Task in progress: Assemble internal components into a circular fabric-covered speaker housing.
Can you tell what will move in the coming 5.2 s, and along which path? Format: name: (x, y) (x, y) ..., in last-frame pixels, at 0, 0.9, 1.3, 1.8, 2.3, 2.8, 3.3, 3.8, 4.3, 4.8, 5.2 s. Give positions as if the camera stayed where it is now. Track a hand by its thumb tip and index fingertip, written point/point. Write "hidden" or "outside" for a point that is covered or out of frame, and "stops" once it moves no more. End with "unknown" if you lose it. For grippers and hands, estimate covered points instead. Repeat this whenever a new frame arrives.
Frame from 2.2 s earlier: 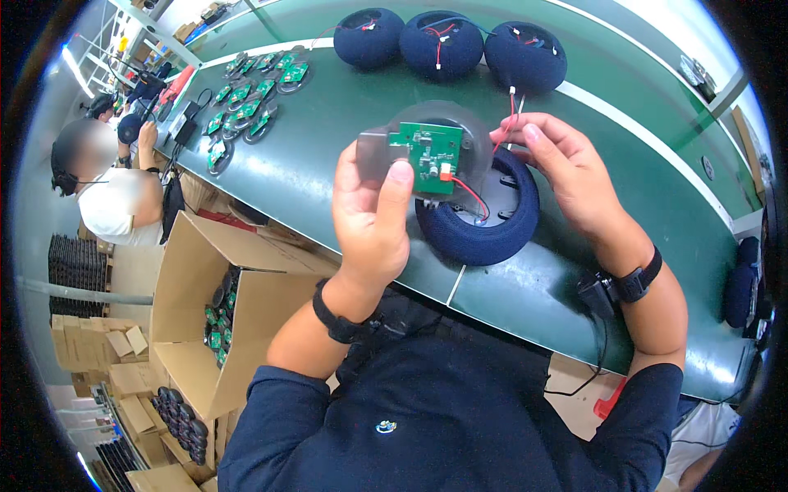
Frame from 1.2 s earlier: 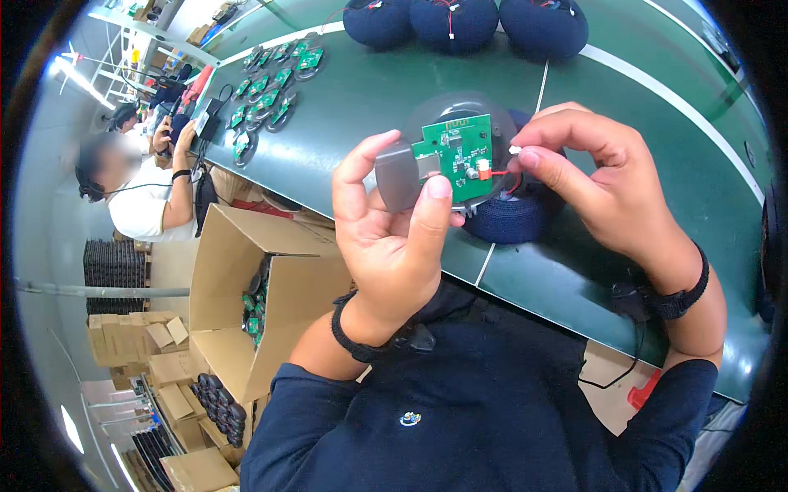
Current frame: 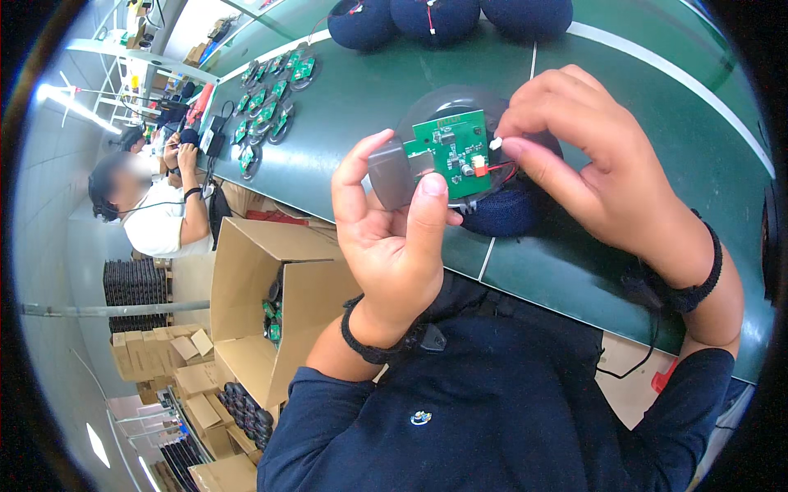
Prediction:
round gray base with green circuit board: (451, 150) (449, 154) (467, 156) (468, 146) (474, 147) (461, 133) (466, 134) (510, 116) (482, 134) (473, 153) (452, 170)
thin black round pad: hidden hidden hidden hidden hidden hidden hidden (512, 117) (492, 134) (496, 138) (492, 143)
left hand: (430, 179)/(377, 129) (443, 186)/(375, 129) (454, 187)/(390, 116) (445, 162)/(397, 101) (453, 163)/(410, 102) (443, 155)/(396, 100) (437, 153)/(389, 98) (435, 151)/(467, 100) (477, 148)/(458, 110) (504, 138)/(490, 113) (494, 121)/(468, 92)
right hand: (518, 145)/(516, 129) (519, 178)/(521, 161) (516, 176)/(520, 161) (508, 170)/(511, 168) (511, 162)/(516, 162) (518, 152)/(514, 144) (519, 134)/(517, 106) (521, 200)/(510, 97) (501, 191)/(502, 62) (505, 183)/(535, 13) (497, 189)/(540, 14)

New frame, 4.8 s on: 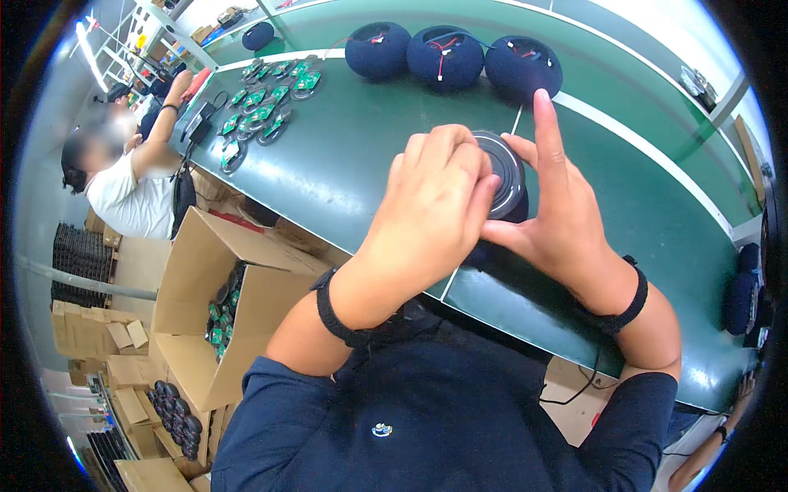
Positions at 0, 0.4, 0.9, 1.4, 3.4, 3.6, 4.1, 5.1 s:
navy fabric speaker housing: (490, 212) (480, 209) (466, 211) (553, 185) (683, 146) stops
round gray base with green circuit board: (490, 178) (476, 186) (455, 173) (567, 164) (700, 128) stops
thin black round pad: (489, 176) (477, 183) (323, 185) (453, 96) (622, 105) stops
navy fabric speaker housing: (523, 69) (523, 69) (523, 69) (523, 69) (552, 161) (514, 186) (494, 188) (485, 194)
round gray base with green circuit board: hidden hidden hidden hidden hidden hidden (270, 117) (377, 180)
left hand: (487, 180)/(480, 158) (481, 165)/(466, 138) (413, 192)/(389, 165) (445, 132)/(443, 119) (469, 168)/(486, 151) (287, 99)/(272, 84) (280, 117)/(261, 115) (465, 201)/(461, 175)
right hand: (478, 217)/(538, 89) (471, 221)/(541, 90) (475, 230)/(494, 122) (546, 215)/(580, 151) (563, 197)/(562, 116) (528, 241)/(533, 139) (504, 187)/(512, 174) (502, 179)/(510, 170)

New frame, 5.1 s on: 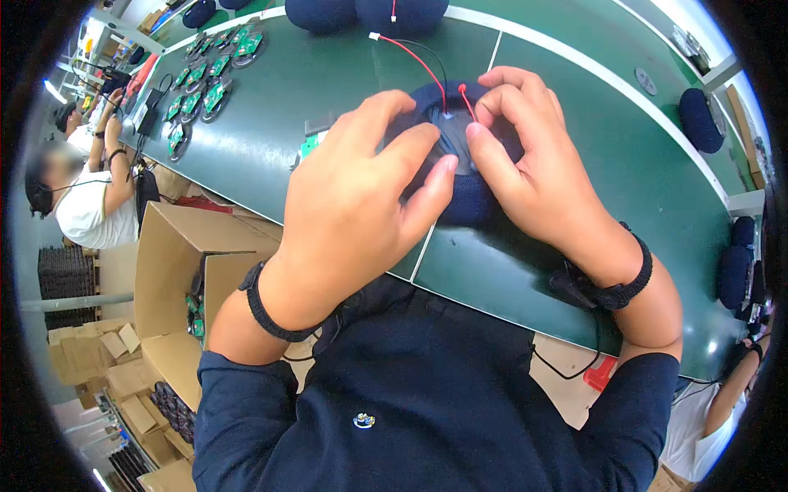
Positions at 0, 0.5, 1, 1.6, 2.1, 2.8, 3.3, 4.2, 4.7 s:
navy fabric speaker housing: (458, 154) (451, 152) (441, 147) (443, 147) (447, 147) (462, 151) stops
round gray base with green circuit board: (315, 146) (315, 146) hidden hidden (328, 172) (390, 158) (413, 153) (412, 148) (408, 158)
left hand: (432, 166)/(424, 134) (441, 147)/(435, 105) (428, 144)/(414, 120) (416, 68)/(410, 91) (328, 155)/(308, 138) (371, 162)/(330, 87) (404, 194)/(338, 90) (403, 183)/(329, 87) (394, 183)/(345, 109)
right hand: (478, 135)/(488, 124) (470, 132)/(477, 114) (470, 128)/(473, 117) (469, 137)/(467, 108) (471, 137)/(459, 115) (465, 170)/(465, 164) (464, 191)/(473, 173) (464, 185)/(476, 172) (475, 163)/(487, 153)

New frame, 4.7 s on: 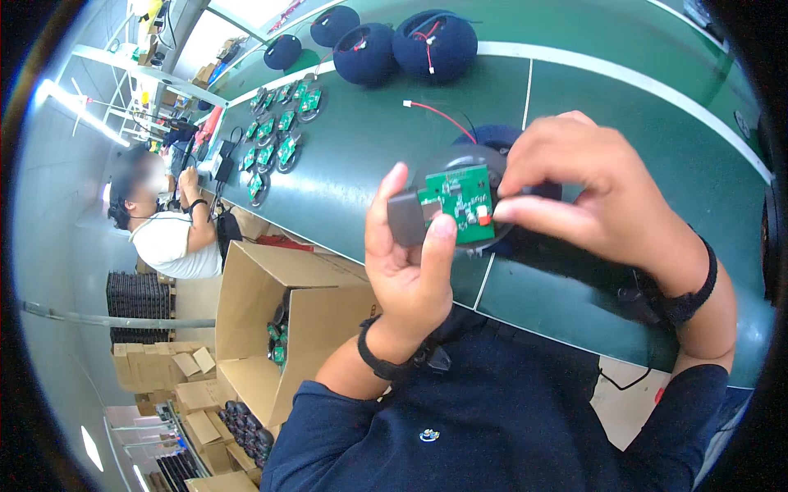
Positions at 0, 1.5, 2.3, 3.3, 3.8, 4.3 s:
round gray base with green circuit board: (458, 202) (460, 177) (464, 174) (478, 171) (474, 169) (481, 168)
left hand: (447, 225)/(401, 165) (445, 188)/(407, 133) (463, 196)/(412, 135) (481, 190)/(438, 129) (466, 182)/(430, 124) (476, 184)/(434, 121)
right hand: (512, 201)/(522, 190) (527, 187)/(517, 169) (521, 188)/(518, 180) (521, 180)/(521, 175) (522, 176)/(527, 163) (520, 180)/(525, 180)

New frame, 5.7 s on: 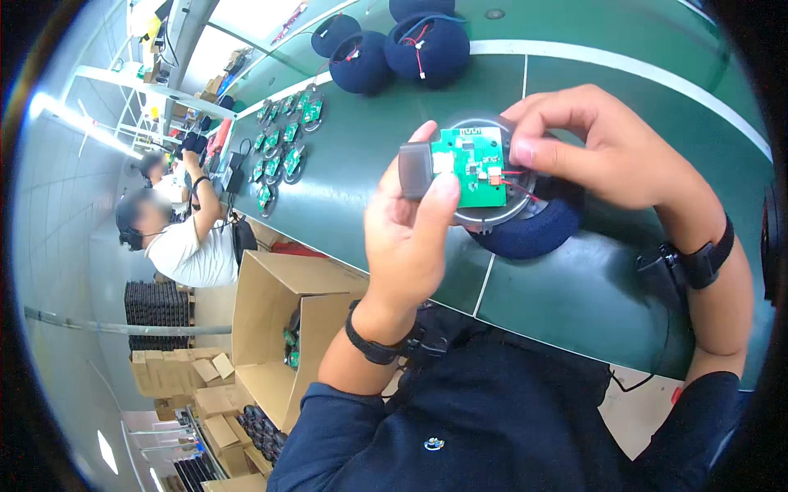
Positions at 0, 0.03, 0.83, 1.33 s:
round gray base with green circuit board: (475, 170) (477, 170) (507, 132) (517, 148)
left hand: (452, 176)/(428, 124) (451, 176)/(427, 121) (467, 166)/(506, 124) (497, 166)/(492, 114)
right hand: (521, 151)/(522, 157) (520, 139)/(519, 147) (527, 169)/(500, 104) (506, 188)/(500, 58)

